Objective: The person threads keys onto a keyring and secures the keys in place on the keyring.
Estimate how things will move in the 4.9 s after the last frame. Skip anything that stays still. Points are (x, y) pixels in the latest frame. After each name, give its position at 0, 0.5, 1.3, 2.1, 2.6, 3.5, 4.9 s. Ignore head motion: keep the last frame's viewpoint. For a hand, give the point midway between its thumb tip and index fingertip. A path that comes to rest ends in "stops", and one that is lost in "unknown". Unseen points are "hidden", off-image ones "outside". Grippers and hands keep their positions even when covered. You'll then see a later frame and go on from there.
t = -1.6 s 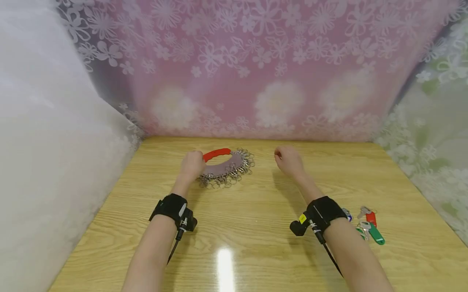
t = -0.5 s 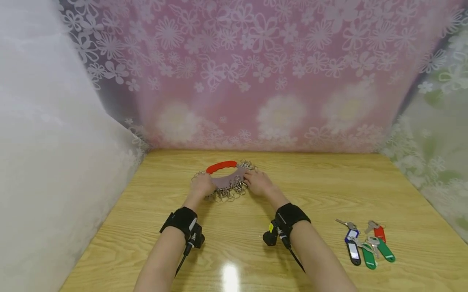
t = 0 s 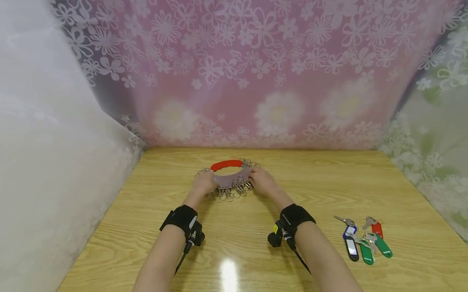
metal key ring plate with red handle: (230, 177) (238, 178) (247, 183) (253, 186) (255, 188) stops
left hand: (220, 181) (225, 187) (233, 190) (239, 193) (239, 195) (242, 189) (241, 197)
right hand: (252, 177) (261, 182) (270, 188) (279, 193) (281, 194) (284, 194) (353, 226)

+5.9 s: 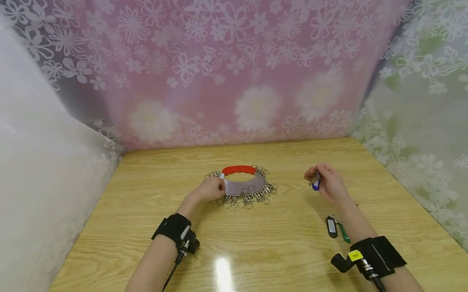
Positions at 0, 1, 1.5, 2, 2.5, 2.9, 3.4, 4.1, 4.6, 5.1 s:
key with blue tag: (317, 182) (280, 192) (281, 193) (279, 194) (279, 194) (278, 194) (276, 195) (266, 194) (261, 195) (255, 192)
left hand: (228, 192) (222, 196) (220, 196) (220, 195) (223, 184) (225, 185) (224, 187) (231, 189) stops
right hand: (318, 168) (271, 180) (272, 181) (271, 183) (270, 183) (269, 184) (267, 185) (257, 185) (253, 188) (246, 185)

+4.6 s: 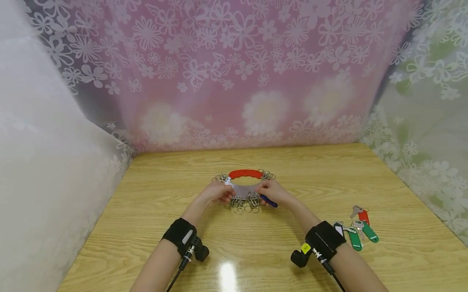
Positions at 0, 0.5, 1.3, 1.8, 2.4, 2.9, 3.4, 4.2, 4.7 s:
key with blue tag: (268, 200) (262, 196) (245, 195) (243, 195) stops
right hand: (260, 192) (252, 188) (239, 187) (236, 186) stops

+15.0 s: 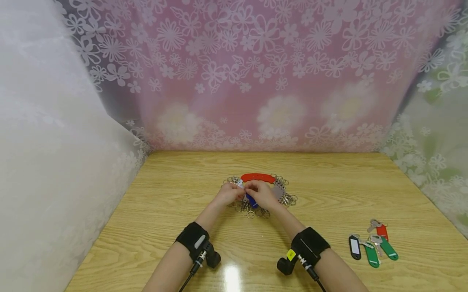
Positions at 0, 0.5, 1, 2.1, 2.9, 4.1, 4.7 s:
key with blue tag: (252, 200) (252, 201) (252, 200) (253, 200) (252, 200) (245, 220) (237, 224)
left hand: (248, 193) (248, 193) (249, 194) (249, 194) (248, 193) (241, 208) (247, 206)
right hand: (248, 189) (248, 189) (248, 189) (249, 188) (248, 188) (248, 209) (248, 218)

